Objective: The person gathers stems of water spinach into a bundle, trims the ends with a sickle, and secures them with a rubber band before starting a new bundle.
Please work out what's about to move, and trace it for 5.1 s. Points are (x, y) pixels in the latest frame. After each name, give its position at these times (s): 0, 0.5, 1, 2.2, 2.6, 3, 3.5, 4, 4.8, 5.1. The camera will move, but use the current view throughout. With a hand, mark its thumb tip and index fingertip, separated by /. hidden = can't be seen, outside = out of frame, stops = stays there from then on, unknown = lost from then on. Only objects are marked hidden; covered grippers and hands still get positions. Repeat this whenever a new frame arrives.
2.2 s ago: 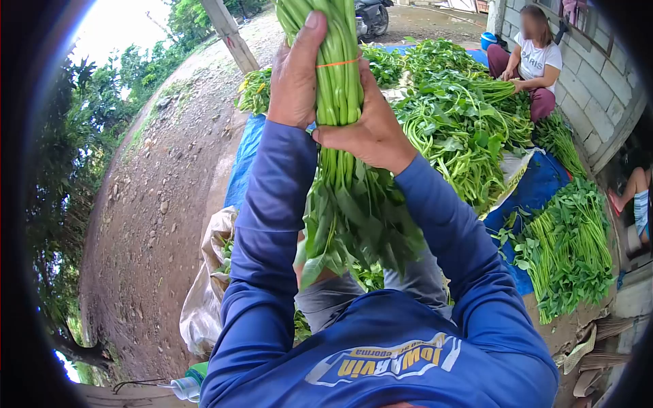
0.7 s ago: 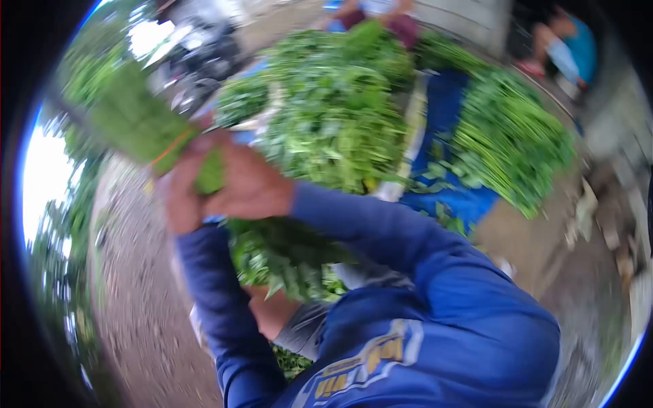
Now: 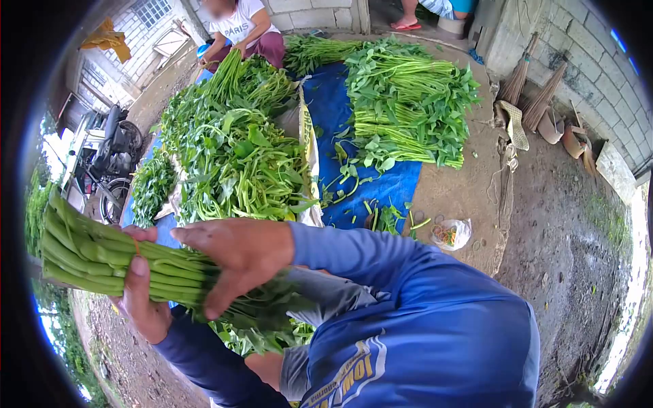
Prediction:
water spinach bundle with orange rubber band: (179, 277) (403, 91) (416, 15) hidden hidden hidden hidden hidden hidden hidden
single leafy water spinach stem: hidden hidden hidden hidden hidden (188, 276) (183, 319) (200, 335) (184, 347) (176, 342)
left hand: (137, 257)/(123, 220) (258, 228)/(248, 202) (220, 287)/(216, 277) (165, 337)/(168, 335) (169, 339)/(172, 340) (171, 341)/(175, 342) (169, 327)/(178, 321) (189, 334)/(197, 328) (183, 348)/(186, 341) (184, 349)/(183, 342)
right hand: (222, 316)/(166, 227) (377, 109)/(420, 60) (412, 46)/(424, 31) (230, 286)/(233, 286) (225, 285)/(225, 279) (181, 278)/(182, 276) (202, 328)/(199, 324) (205, 327)/(204, 323) (281, 336)/(287, 333) (262, 332)/(260, 326)

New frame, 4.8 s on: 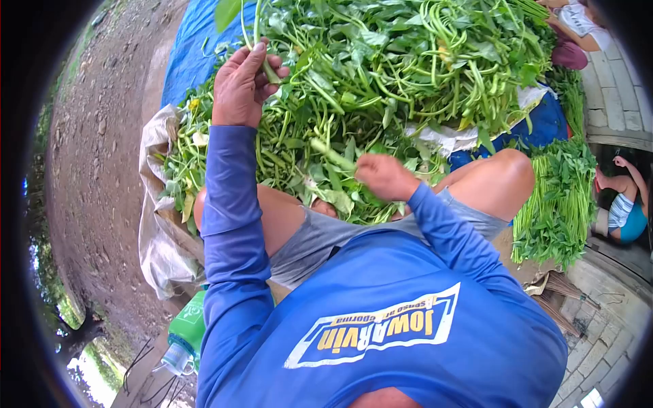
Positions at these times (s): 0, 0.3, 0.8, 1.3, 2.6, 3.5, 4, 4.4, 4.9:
single leafy water spinach stem: (259, 46) (259, 28) (234, 32) (220, 28) (235, 31) (278, 58) hidden hidden hidden
loose bunch of water spinach stems: hidden hidden hidden hidden hidden hidden (407, 38) (362, 62) (348, 79)
left hand: (258, 46)/(270, 44) (256, 48)/(266, 41) (241, 40)/(244, 39) (223, 35)/(229, 33) (247, 40)/(250, 40) (318, 90)/(299, 74) (303, 89)/(286, 74) (333, 59)/(338, 65) (328, 71)/(341, 73)
right hand: (359, 182)/(359, 183) (348, 152)/(345, 142) (361, 84)/(373, 75) (335, 82)/(346, 48) (415, 60)/(411, 65) (379, 74)/(383, 74) (408, 33)/(404, 33) (393, 121)/(388, 103) (372, 102)/(369, 106)

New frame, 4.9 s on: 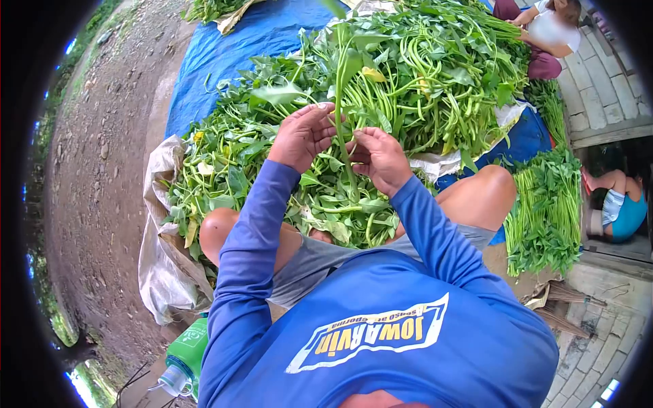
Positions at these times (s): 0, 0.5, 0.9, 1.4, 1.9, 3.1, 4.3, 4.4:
loose bunch of water spinach stems: (339, 112) (322, 135) (296, 115) (272, 118) (230, 114) (241, 86) (257, 91) (254, 91)
left hand: (322, 106)/(333, 107) (329, 122)/(328, 128) (293, 98)/(295, 104) (263, 93)/(270, 96) (216, 92)/(223, 94) (248, 88)/(260, 100) (262, 77)/(268, 91) (257, 77)/(266, 92)
right hand: (359, 131)/(357, 135) (351, 110)/(349, 113) (333, 165)/(330, 150) (339, 210)/(330, 197) (345, 226)/(348, 218) (333, 90)/(336, 84) (356, 98)/(361, 98) (358, 87)/(360, 88)

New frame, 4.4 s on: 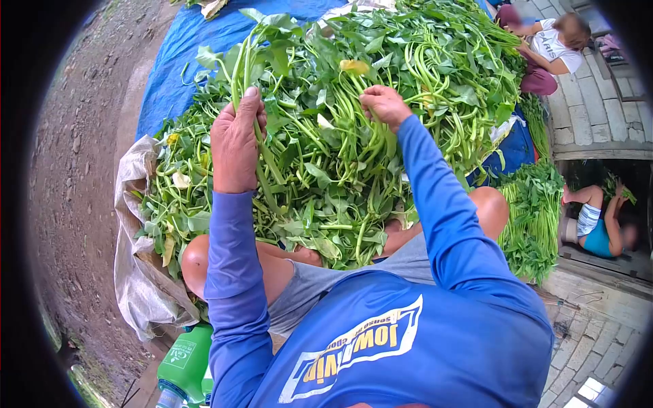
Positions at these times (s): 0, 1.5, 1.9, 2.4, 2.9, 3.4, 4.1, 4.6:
loose bunch of water spinach stems: (247, 107) (328, 113) (293, 121) (285, 122) (246, 111) (243, 111) (268, 107) (283, 135)
left hand: (253, 89)/(263, 109) (337, 128)/(347, 131) (300, 106)/(312, 121) (276, 98)/(293, 118) (243, 89)/(256, 104) (242, 88)/(260, 104) (281, 110)/(298, 127) (292, 112)/(299, 126)
right hand: (360, 97)/(361, 98) (349, 152)/(345, 138) (335, 214)/(339, 209) (335, 227)/(339, 218) (383, 118)/(384, 120) (385, 91)/(379, 92) (397, 146)/(397, 132) (366, 145)/(355, 142)

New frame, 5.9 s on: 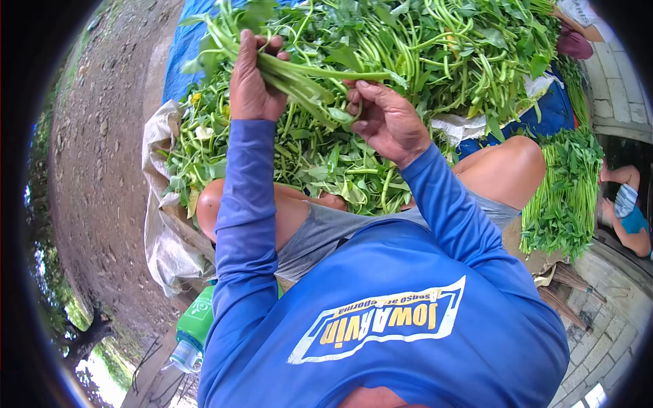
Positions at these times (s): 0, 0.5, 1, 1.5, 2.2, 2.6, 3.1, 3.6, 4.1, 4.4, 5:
loose bunch of water spinach stems: (260, 61) (235, 62) (243, 54) (249, 58) (271, 52) (329, 51) (388, 76) (301, 65) (301, 82) (277, 84) (266, 98)
left hand: (240, 37)/(260, 43) (225, 36)/(239, 43) (246, 28)/(257, 39) (256, 33)/(266, 44) (299, 52)/(303, 59) (352, 69)/(355, 72) (395, 101)/(376, 68) (318, 62)/(318, 73) (305, 61)/(309, 76) (287, 68)/(291, 87) (274, 86)/(282, 102)
right hand: (367, 83)/(350, 84) (396, 107)/(394, 102) (425, 60)/(429, 58) (511, 31)/(513, 21) (413, 70)/(406, 60) (360, 104)/(355, 88) (394, 62)/(393, 57) (337, 5)/outside (387, 174)/(385, 185) (392, 207)/(394, 202) (353, 49)/(355, 52)

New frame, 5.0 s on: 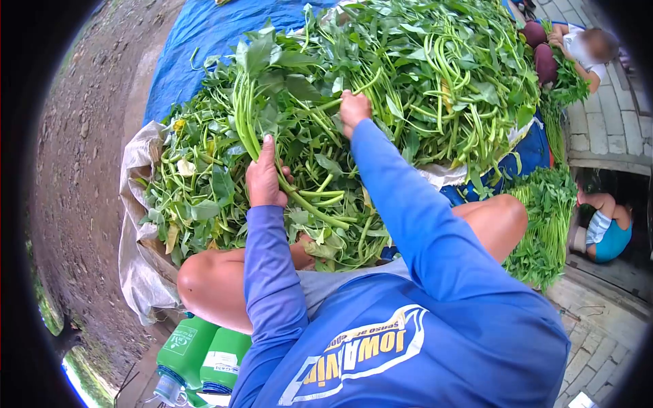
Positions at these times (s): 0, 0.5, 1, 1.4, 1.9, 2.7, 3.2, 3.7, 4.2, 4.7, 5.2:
loose bunch of water spinach stems: (257, 148) (285, 147) (289, 156) (295, 160) (297, 155) (285, 146) (285, 146) (292, 147) (312, 151) (304, 148) (304, 161)
left hand: (266, 136)/(273, 153) (300, 145)/(304, 157) (297, 150)/(307, 162) (306, 154)/(316, 163) (315, 152)/(313, 163) (306, 142)/(303, 153) (306, 142)/(303, 152) (317, 145)/(315, 153) (337, 156)/(334, 160) (322, 145)/(325, 158) (322, 158)/(322, 166)
right hand: (346, 94)/(347, 97) (449, 102)/(445, 87) (323, 177)/(322, 176) (323, 187)/(323, 183) (350, 226)/(353, 229) (388, 113)/(393, 109) (380, 153)/(368, 149) (387, 191)/(382, 176) (365, 204)/(365, 186) (384, 182)/(387, 166) (337, 202)/(336, 193)

